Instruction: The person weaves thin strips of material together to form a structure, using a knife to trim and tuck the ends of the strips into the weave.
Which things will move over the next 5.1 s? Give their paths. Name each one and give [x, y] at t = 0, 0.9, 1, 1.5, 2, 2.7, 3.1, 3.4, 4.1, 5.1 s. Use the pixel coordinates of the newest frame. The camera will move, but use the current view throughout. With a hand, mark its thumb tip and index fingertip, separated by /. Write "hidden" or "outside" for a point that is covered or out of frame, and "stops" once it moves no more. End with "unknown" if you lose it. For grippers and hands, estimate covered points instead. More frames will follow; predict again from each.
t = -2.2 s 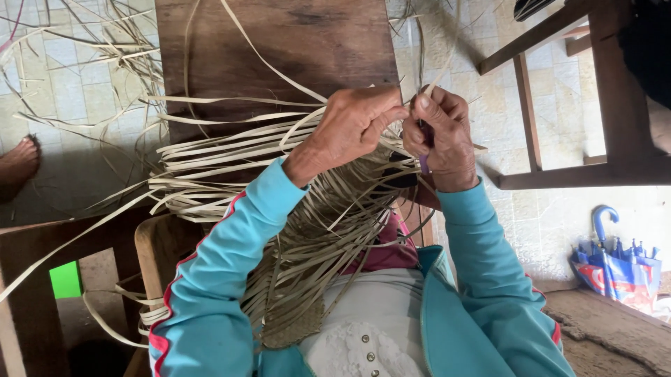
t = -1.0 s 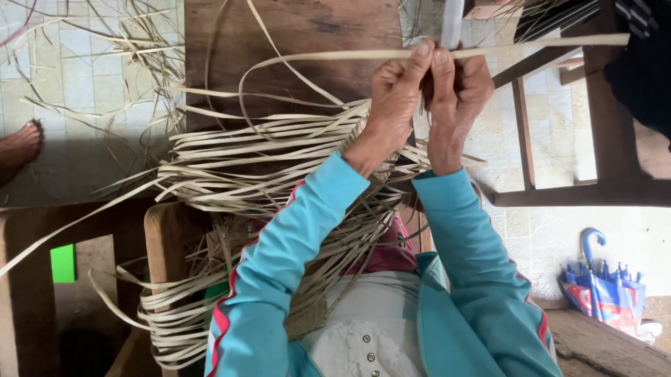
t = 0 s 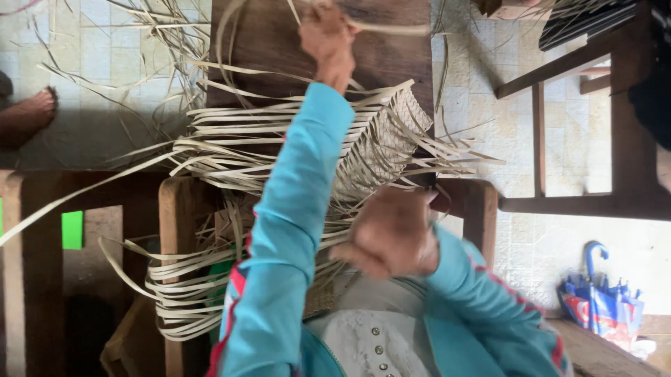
knife with purple handle: [436, 74] [457, 97] [462, 84] [455, 106] [443, 120] [441, 123] [439, 122] [439, 124] [436, 128] [435, 133]
long thin palm leaf strip: [351, 25] [408, 93] [395, 89] [404, 93] [419, 109] [421, 115] [421, 117] [422, 118] [420, 123] [421, 129]
left hand: [334, 10]/[343, 9] [419, 107]/[420, 83] [405, 94]/[414, 91] [404, 98]/[417, 93] [413, 112]/[423, 99] [413, 114]/[419, 106] [415, 113]/[418, 113] [416, 113]/[415, 118] [412, 114]/[408, 125] [413, 120]/[406, 132]
right hand: [363, 204]/[375, 211] [428, 90]/[427, 98] [445, 85]/[437, 79] [446, 112]/[425, 91] [438, 128]/[424, 131] [434, 128]/[422, 134] [434, 129]/[422, 130] [432, 128]/[423, 135] [435, 138]/[424, 117] [431, 141]/[420, 121]

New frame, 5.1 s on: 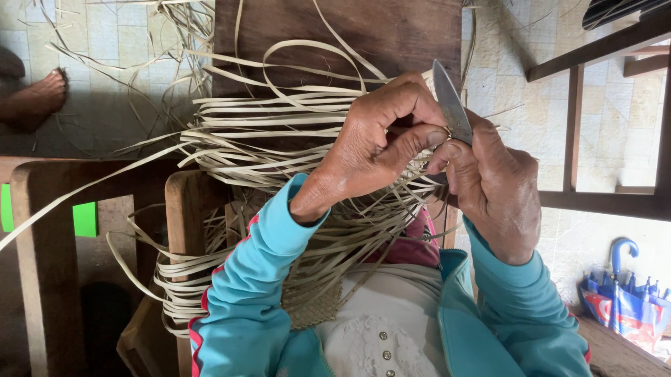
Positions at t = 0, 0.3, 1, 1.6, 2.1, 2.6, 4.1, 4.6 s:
knife with purple handle: [461, 134] [523, 125] [468, 135] [462, 136] [458, 134] [460, 132] [441, 138] [422, 129]
long thin palm leaf strip: [447, 132] [445, 134] [448, 140] [446, 141] [443, 138] [444, 136] [429, 146] [418, 143]
left hand: [439, 124]/[430, 137] [437, 129]/[445, 128] [445, 137]/[447, 135] [434, 129]/[430, 141] [423, 130]/[424, 144] [441, 129]/[433, 142] [427, 136]/[414, 145] [423, 139]/[417, 144]
right hand: [457, 144]/[445, 119] [500, 135]/[492, 137] [468, 143]/[449, 144] [462, 143]/[453, 121] [462, 144]/[453, 109] [456, 141]/[449, 114] [444, 153]/[441, 117] [444, 144]/[425, 111]

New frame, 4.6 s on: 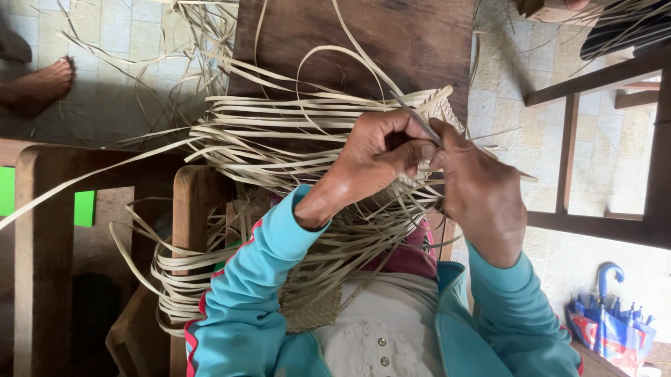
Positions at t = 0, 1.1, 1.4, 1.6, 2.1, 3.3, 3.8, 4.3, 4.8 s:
knife with purple handle: [435, 140] [468, 174] [469, 168] [478, 149] [469, 148] [475, 139] [479, 140] [490, 135] [499, 142]
long thin palm leaf strip: [432, 153] [435, 172] [436, 170] [437, 148] [433, 149] [442, 146] [440, 157] [440, 146] [443, 149]
left hand: [438, 149]/[431, 153] [434, 163]/[432, 162] [434, 157]/[434, 159] [443, 144]/[423, 140] [428, 152]/[419, 154] [445, 147]/[445, 149] [434, 153]/[430, 163] [431, 147]/[432, 154] [430, 152]/[426, 159]
right hand: [455, 155]/[440, 123] [442, 177]/[457, 177] [442, 172]/[450, 171] [449, 156]/[444, 159] [444, 152]/[434, 154] [443, 148]/[443, 153] [443, 159]/[447, 160] [458, 150]/[450, 143] [455, 139]/[450, 146]

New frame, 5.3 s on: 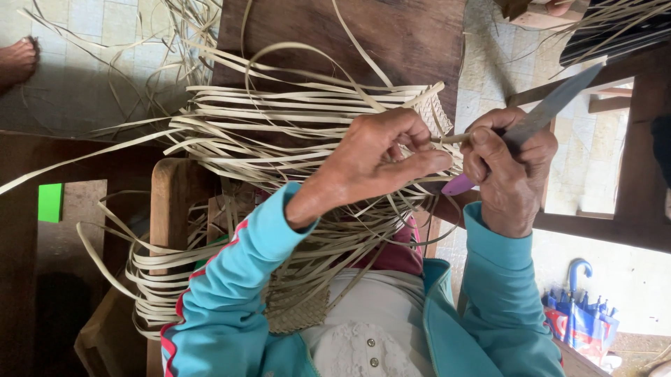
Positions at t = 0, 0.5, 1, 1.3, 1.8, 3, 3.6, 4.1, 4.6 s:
knife with purple handle: [518, 134] [486, 151] [536, 135] [534, 130] [527, 130] [507, 139] [563, 127] [597, 121] [614, 124]
long thin palm leaf strip: [440, 139] [442, 134] [446, 140] [447, 134] [451, 135] [453, 134] [451, 136] [443, 121] [443, 108]
left hand: [438, 154]/[418, 157] [428, 143]/[423, 150] [404, 158]/[402, 163] [427, 155]/[409, 157] [438, 143]/[422, 143] [443, 140]/[439, 145] [409, 158]/[395, 166] [373, 138]/[355, 150] [319, 117]/[312, 131]
right hand: [479, 129]/[471, 137] [451, 130]/[455, 153] [495, 121]/[502, 144] [498, 119]/[514, 132] [494, 116]/[483, 127] [470, 124]/[452, 131] [533, 107]/[515, 126] [580, 96]/[563, 111] [609, 93]/[604, 104]

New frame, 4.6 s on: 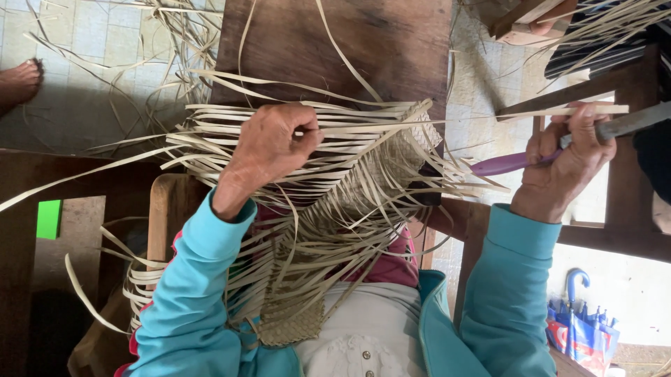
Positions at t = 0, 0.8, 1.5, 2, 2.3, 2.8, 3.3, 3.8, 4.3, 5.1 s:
knife with purple handle: [587, 136] [597, 160] [433, 73] [411, 82] stops
woven palm leaf piece with loose strands: [338, 205] [338, 205] [338, 205] [371, 195] [389, 187] [414, 183] [399, 190] [412, 186] [416, 196] [391, 202]
long thin palm leaf strip: [430, 123] [452, 45] [370, 19] [473, 33] [479, 46] [492, 54] [487, 49] [481, 43] [478, 52] [473, 84]
left hand: [314, 133]/[307, 146] [212, 67]/[214, 71] [375, 159]/[376, 161] [411, 118]/[401, 100] [404, 104]/[405, 106] [413, 100]/[410, 101] [414, 110]/[419, 105] [421, 104]/[417, 103] [423, 105]/[418, 102] [420, 112]/[420, 109]
right hand: [582, 108]/[578, 118] [634, 128]/[616, 138] [430, 79]/[434, 67] [420, 77]/[408, 75] [429, 104]/[421, 106] [424, 107]/[429, 116] [426, 124]/[426, 124] [451, 111]/[451, 112] [440, 99]/[455, 76] [524, 72]/[516, 70]

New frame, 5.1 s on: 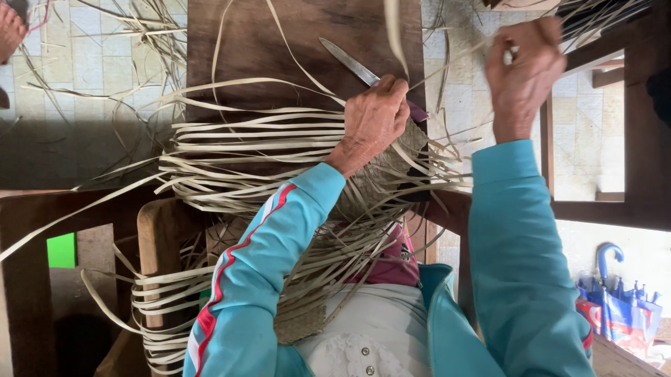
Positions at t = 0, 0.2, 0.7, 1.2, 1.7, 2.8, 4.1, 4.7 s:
long thin palm leaf strip: [451, 61] [455, 44] [430, 38] [448, 38] [442, 48] [433, 43] [445, 30] [460, 35]
left hand: [399, 98]/[398, 96] [399, 97]/[400, 99] [388, 94]/[389, 92] [392, 97]/[392, 94] [394, 102]/[391, 93] [397, 112]/[389, 103] [392, 113]/[367, 101] [374, 107]/[353, 98]
right hand: [505, 40]/[495, 40] [508, 39]/[499, 38] [410, 79]/[421, 83] [410, 87]/[416, 91] [407, 93]/[408, 96] [415, 69]/[423, 73] [417, 70]/[426, 90] [431, 65]/[429, 80]

